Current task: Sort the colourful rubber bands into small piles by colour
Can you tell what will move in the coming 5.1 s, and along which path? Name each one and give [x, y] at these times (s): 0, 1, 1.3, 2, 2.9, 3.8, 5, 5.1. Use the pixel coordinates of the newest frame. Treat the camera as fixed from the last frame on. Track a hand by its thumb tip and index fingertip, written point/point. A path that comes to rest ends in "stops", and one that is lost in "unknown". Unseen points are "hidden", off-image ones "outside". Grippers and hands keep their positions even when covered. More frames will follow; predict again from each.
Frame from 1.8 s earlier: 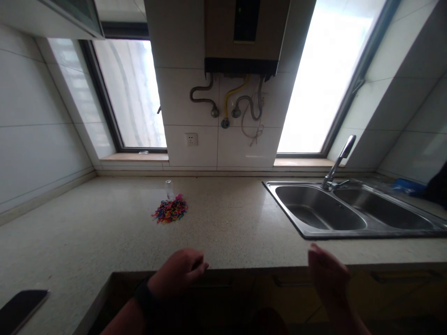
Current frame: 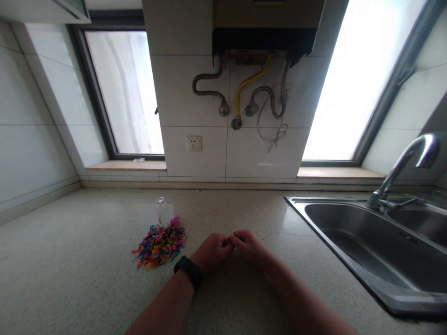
left hand: [235, 244]/[233, 254] [233, 248]/[233, 257] [232, 250]/[232, 258] [232, 250]/[235, 257] [231, 250]/[233, 257] [232, 250]/[232, 257] [169, 227]/[166, 234] [169, 232]/[167, 235]
right hand: [230, 239]/[238, 248] [230, 242]/[238, 251] [230, 244]/[238, 252] [230, 243]/[237, 254] [229, 242]/[237, 253] [230, 243]/[239, 253] [235, 239]/[248, 248] [235, 239]/[249, 248]

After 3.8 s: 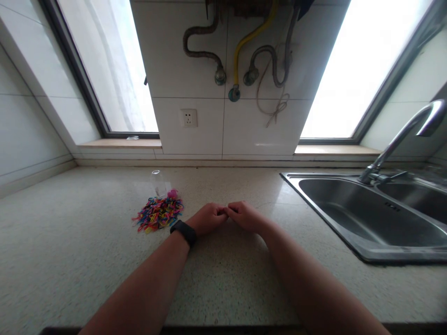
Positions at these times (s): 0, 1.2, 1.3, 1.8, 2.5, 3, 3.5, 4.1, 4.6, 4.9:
pink rubber band: hidden hidden hidden hidden hidden [193, 199] [215, 208] [216, 211] [215, 208] [211, 203]
left hand: [227, 216]/[228, 223] [166, 197]/[164, 203] [167, 201]/[165, 205] [169, 216]/[171, 215] [171, 205]/[170, 205] [191, 197]/[193, 199] [211, 203]/[213, 210] [212, 208]/[212, 213] [213, 211]/[213, 212] [211, 205]/[211, 207]
right hand: [225, 211]/[234, 219] [230, 207]/[242, 214] [230, 207]/[243, 214] [232, 205]/[244, 213] [231, 206]/[243, 214] [227, 206]/[232, 211] [219, 207]/[220, 204] [218, 209]/[220, 211] [219, 206]/[222, 209] [223, 202]/[223, 205]

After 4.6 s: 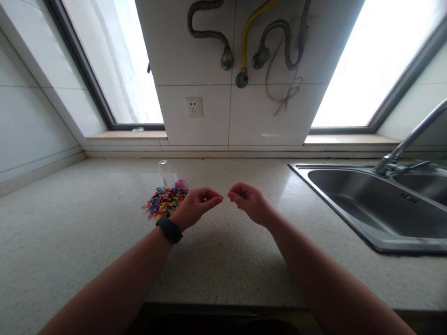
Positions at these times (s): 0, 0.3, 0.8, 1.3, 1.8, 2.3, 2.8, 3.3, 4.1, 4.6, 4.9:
pink rubber band: [223, 197] [219, 193] [218, 204] stops
orange-red rubber band: hidden hidden hidden hidden hidden hidden hidden hidden hidden [189, 192] [225, 183]
left hand: [222, 200]/[221, 201] [219, 195]/[219, 197] [219, 202]/[217, 203] [204, 194]/[208, 194] [178, 189]/[180, 187] [173, 178]/[176, 178] [166, 176]/[169, 175] [168, 175]/[172, 175] [168, 175]/[172, 175] [169, 177]/[173, 176] [173, 179]/[177, 178]
right hand: [228, 195]/[230, 198] [231, 191]/[231, 195] [231, 197]/[232, 202] [237, 196]/[238, 201] [239, 196]/[240, 201] [224, 199]/[222, 199] [184, 199]/[183, 198] [179, 202]/[181, 201] [179, 196]/[179, 196] [191, 192]/[191, 195] [227, 182]/[225, 188]

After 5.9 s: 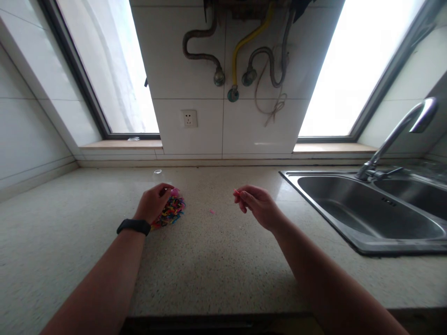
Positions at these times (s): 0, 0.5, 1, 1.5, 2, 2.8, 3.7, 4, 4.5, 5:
orange-red rubber band: [236, 194] [235, 209] [235, 210] [235, 209] [235, 210] [235, 210] [201, 233] [197, 238] stops
right hand: [240, 193]/[235, 195] [240, 207]/[237, 209] [239, 209]/[236, 210] [240, 207]/[237, 207] [239, 209]/[237, 208] [239, 209]/[238, 210] [204, 234]/[204, 234] [201, 241]/[201, 239] [227, 204]/[227, 207] [244, 192]/[243, 195]

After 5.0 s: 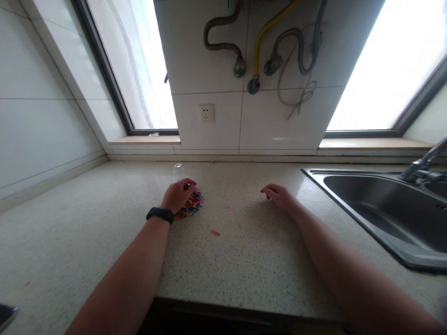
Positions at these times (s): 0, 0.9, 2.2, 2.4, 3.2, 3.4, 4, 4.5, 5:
left hand: [194, 185]/[196, 185] [193, 184]/[195, 184] [197, 195]/[200, 192] [197, 195]/[200, 193] [195, 191]/[197, 192] [194, 188]/[196, 188] [193, 184]/[195, 185] stops

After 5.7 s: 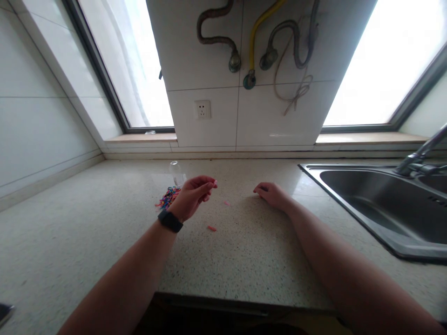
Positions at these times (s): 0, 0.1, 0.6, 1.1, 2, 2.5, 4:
pink rubber band: [215, 183] [219, 187] [225, 190] [228, 201] [228, 203] [228, 203] hidden
left hand: [214, 185]/[214, 183] [217, 188]/[216, 185] [223, 190]/[223, 189] [227, 200]/[228, 199] [212, 190]/[216, 192] [176, 172]/[182, 178] [175, 170]/[185, 182]
right hand: [256, 190]/[254, 193] [257, 190]/[254, 193] [256, 191]/[254, 194] [256, 192]/[254, 194] [254, 193]/[253, 196] [231, 195]/[228, 194] [197, 199]/[201, 198]

